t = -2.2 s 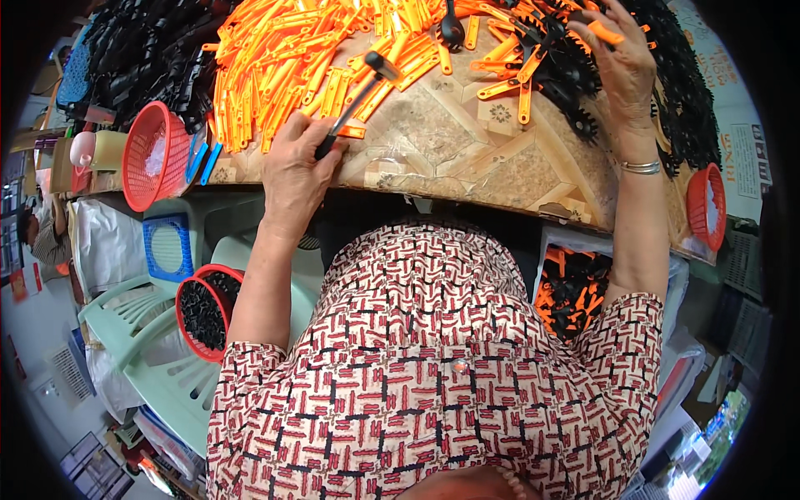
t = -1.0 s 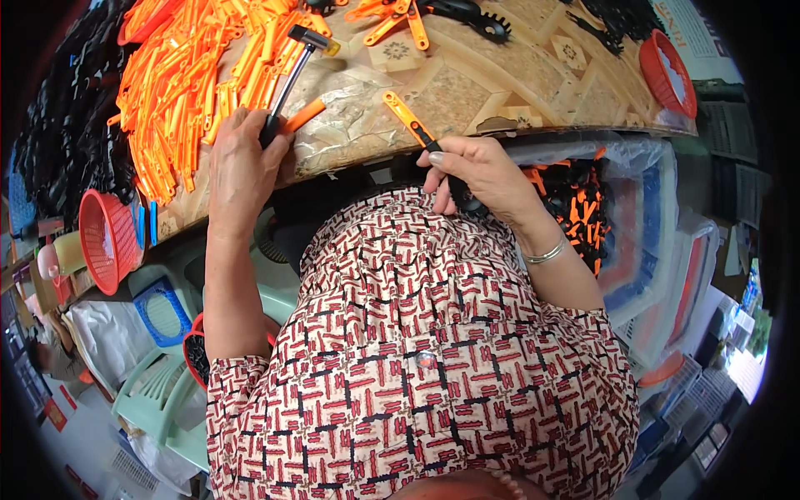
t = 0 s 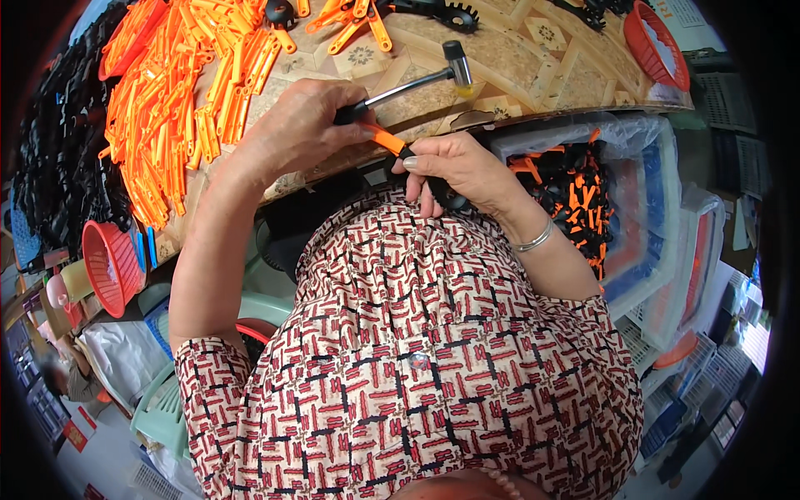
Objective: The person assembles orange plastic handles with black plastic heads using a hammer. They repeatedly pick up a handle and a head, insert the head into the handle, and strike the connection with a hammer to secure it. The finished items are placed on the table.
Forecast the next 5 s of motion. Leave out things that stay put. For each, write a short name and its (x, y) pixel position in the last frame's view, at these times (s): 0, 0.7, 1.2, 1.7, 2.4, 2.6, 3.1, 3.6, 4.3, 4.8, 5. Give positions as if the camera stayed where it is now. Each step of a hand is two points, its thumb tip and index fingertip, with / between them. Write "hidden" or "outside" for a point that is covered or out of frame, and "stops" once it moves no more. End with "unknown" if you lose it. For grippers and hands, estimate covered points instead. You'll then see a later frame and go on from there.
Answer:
small mallet with black and yellow head: (398, 90) (365, 65) (324, 139) (271, 134) (255, 111) (246, 111) (270, 42) (287, 31) (366, 78) stops
black pasta server with orange handle: (408, 154) (408, 152) (403, 151) (506, 169) hidden hidden hidden hidden hidden hidden hidden
orange plastic handle cover: (381, 136) (379, 126) (378, 125) (471, 144) hidden hidden hidden hidden hidden hidden hidden
black pasta server with orange handle: hidden hidden hidden hidden hidden outside (410, 12) (427, 152) (417, 151) stops
orange plastic handle cover: hidden hidden hidden hidden hidden hidden hidden (290, 75) (390, 121) stops
left hand: (368, 134)/(358, 120) (345, 118)/(344, 79) (300, 205)/(301, 160) (267, 191)/(253, 150) (275, 155)/(261, 126) (267, 151)/(259, 126) (283, 72)/(261, 76) (291, 66)/(279, 66) (388, 117)/(379, 111) (390, 121)/(379, 117) (381, 112)/(376, 108)
right hand: (406, 162)/(401, 177) (403, 145)/(407, 179) (401, 149)/(399, 170) (500, 163)/(500, 179) outside outside (417, 17)/outside (427, 162)/(445, 170) (409, 158)/(413, 169) (410, 153)/(416, 169) (410, 148)/(417, 168)

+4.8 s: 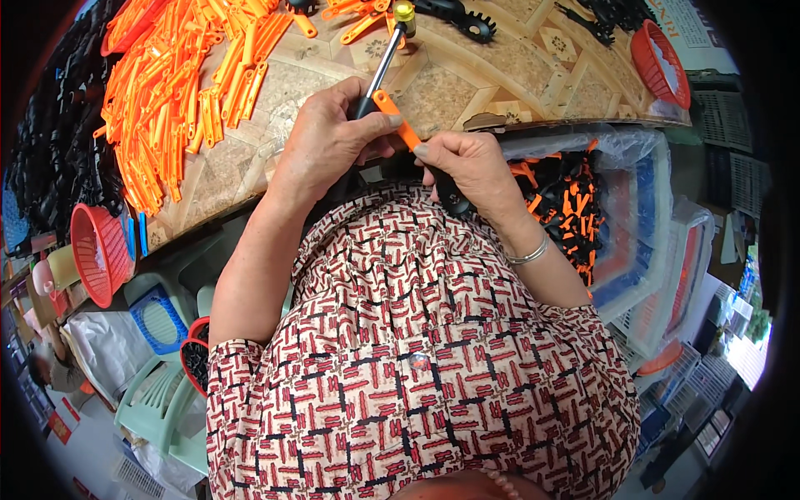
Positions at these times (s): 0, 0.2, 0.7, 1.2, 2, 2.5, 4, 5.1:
small mallet with black and yellow head: (380, 72) (377, 72) (344, 125) (344, 139) (276, 94) (231, 99) (262, 53) (372, 74)
black pasta server with orange handle: hidden hidden hidden hidden hidden outside (444, 116) (418, 151)
orange plastic handle cover: hidden hidden hidden hidden hidden hidden (293, 75) (395, 118)
left hand: (399, 117)/(387, 112) (391, 107)/(385, 103) (326, 176)/(318, 129) (310, 197)/(306, 157) (274, 146)/(263, 115) (251, 133)/(251, 110) (298, 79)/(296, 70) (396, 117)/(388, 108)
right hand: (416, 151)/(419, 168) (416, 146)/(420, 166) (416, 141)/(423, 166) (413, 139)/(418, 162) (585, 95)/(592, 87) outside (449, 111)/(426, 131) (413, 147)/(409, 164)

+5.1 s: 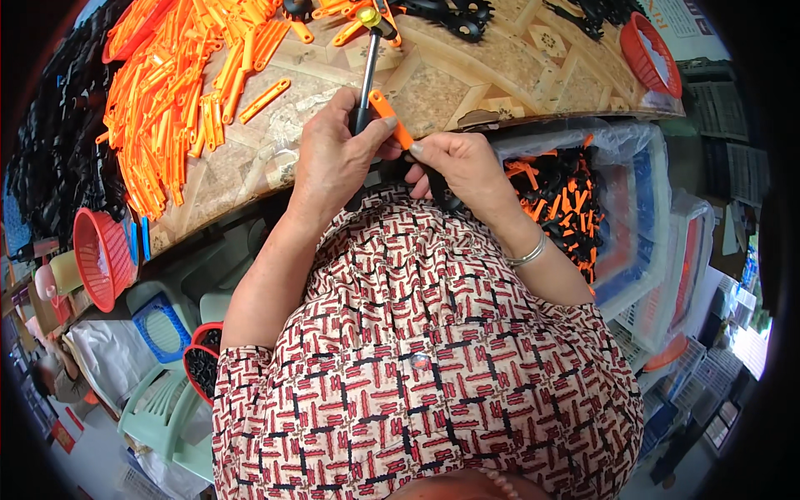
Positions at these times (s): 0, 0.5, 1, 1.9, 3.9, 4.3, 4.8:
small mallet with black and yellow head: (368, 77) (283, 105) (348, 134) (366, 144) (363, 143) (241, 116) (218, 95)
black pasta server with orange handle: (415, 151) (410, 149) (411, 149) (401, 152) (413, 149) (559, 169) hidden
orange plastic handle cover: (391, 120) (387, 115) (396, 120) (380, 119) (392, 118) (538, 162) hidden
black pasta server with orange handle: (377, 1) (377, 1) (377, 1) (377, 1) (377, 1) (377, 1) outside
left hand: (392, 118)/(384, 110) (305, 142)/(298, 105) (317, 186)/(324, 145) (340, 191)/(347, 152) (317, 192)/(332, 151) (249, 152)/(237, 118) (241, 124)/(236, 123)
right hand: (410, 147)/(407, 165) (400, 138)/(410, 169) (411, 137)/(410, 168) (404, 138)/(394, 164) (416, 140)/(409, 162) (576, 151)/(581, 149) outside

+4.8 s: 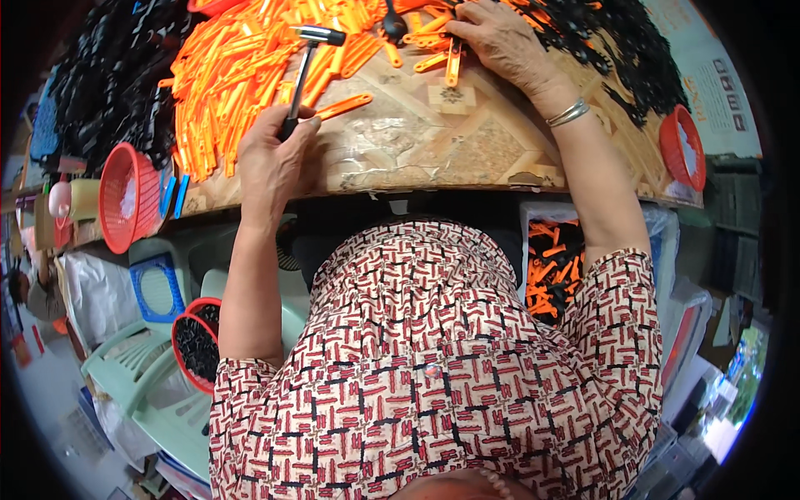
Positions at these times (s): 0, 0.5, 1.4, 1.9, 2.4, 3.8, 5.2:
small mallet with black and yellow head: (300, 85) (367, 78) (421, 102) (421, 107) (426, 106) (466, 112) (434, 135)
black pasta server with orange handle: (456, 37) (531, 17) (461, 192) (455, 194) (455, 190) (465, 193) (467, 191)
orange plastic handle cover: (342, 106) (355, 97) (437, 146) (443, 160) (447, 156) (459, 166) (456, 156)
left hand: (314, 120)/(308, 118) (358, 105)/(345, 88) (453, 134)/(434, 121) (459, 142)/(436, 133) (456, 137)/(438, 131) (461, 143)/(451, 130) (395, 183)/(413, 143)
right hand: (470, 35)/(460, 28) outside (461, 194)/(449, 203) (449, 195)/(442, 210) (452, 179)/(444, 207) (473, 179)/(456, 206) (470, 181)/(461, 202)

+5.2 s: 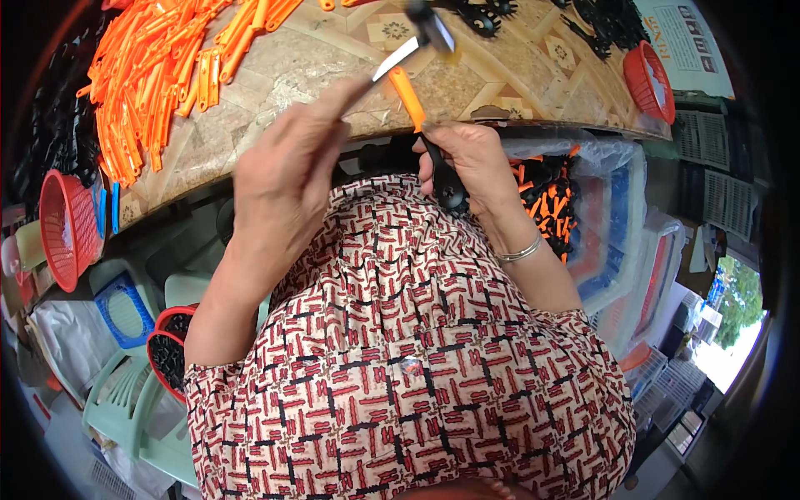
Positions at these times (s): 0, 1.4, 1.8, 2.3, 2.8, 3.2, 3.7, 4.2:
small mallet with black and yellow head: (379, 72) (240, 12) outside (421, 82) (427, 66) (437, 77) (381, 44) (285, 60)
black pasta server with orange handle: hidden outside (489, 16) (437, 136) (437, 138) (441, 138) (432, 135) (426, 134)
orange plastic handle cover: hidden hidden hidden (420, 120) (414, 114) (419, 113) (408, 100) (405, 97)
left hand: (339, 135)/(354, 84) (254, 42)/(247, 41) (272, 24)/(255, 24) (399, 121)/(392, 106) (408, 101)/(397, 93) (413, 99)/(406, 87) (359, 89)/(365, 56) (287, 123)/(290, 77)
right hand: (426, 123)/(419, 149) outside (496, 31)/(494, 27) (441, 144)/(432, 152) (442, 141)/(431, 148) (445, 136)/(432, 149) (428, 126)/(425, 161) (421, 127)/(416, 156)

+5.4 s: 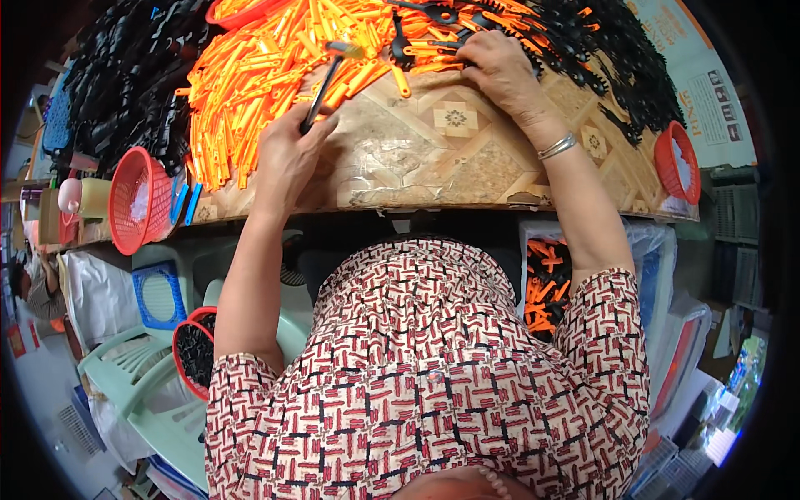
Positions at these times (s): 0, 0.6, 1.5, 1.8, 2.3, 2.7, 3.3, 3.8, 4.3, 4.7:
small mallet with black and yellow head: (322, 90) (357, 60) (433, 118) (448, 123) (420, 131) (384, 150) (309, 133) (282, 130) (341, 93) (357, 100)
black pasta server with orange handle: (465, 62) (508, 117) (460, 205) (461, 210) (458, 207) (459, 209) (592, 254) hidden hidden hidden
orange plastic handle cover: hidden hidden (445, 172) (448, 179) (442, 175) (443, 177) (574, 233) hidden hidden hidden
black pasta server with orange handle: hidden hidden hidden hidden hidden hidden hidden (466, 62) (558, 36) (490, 184)
orange plastic handle cover: hidden hidden (332, 117) (332, 117) (332, 117) (332, 117) (332, 117) (332, 117) (340, 110) (392, 129)
left hand: (331, 118)/(325, 118) (355, 75)/(338, 69) (450, 160)/(440, 142) (450, 168)/(441, 150) (417, 176)/(418, 148) (370, 194)/(375, 160) (302, 169)/(297, 145) (307, 158)/(303, 148) (333, 118)/(318, 115) (371, 134)/(372, 130)
right hand: (467, 67)/(463, 54) (507, 120)/(510, 106) (449, 212)/(458, 182) (450, 211)/(457, 185) (455, 199)/(462, 201) (457, 203)/(466, 204) (594, 249)/(595, 244) (466, 63)/(473, 55) (561, 32)/(544, 30) (502, 198)/(503, 180)

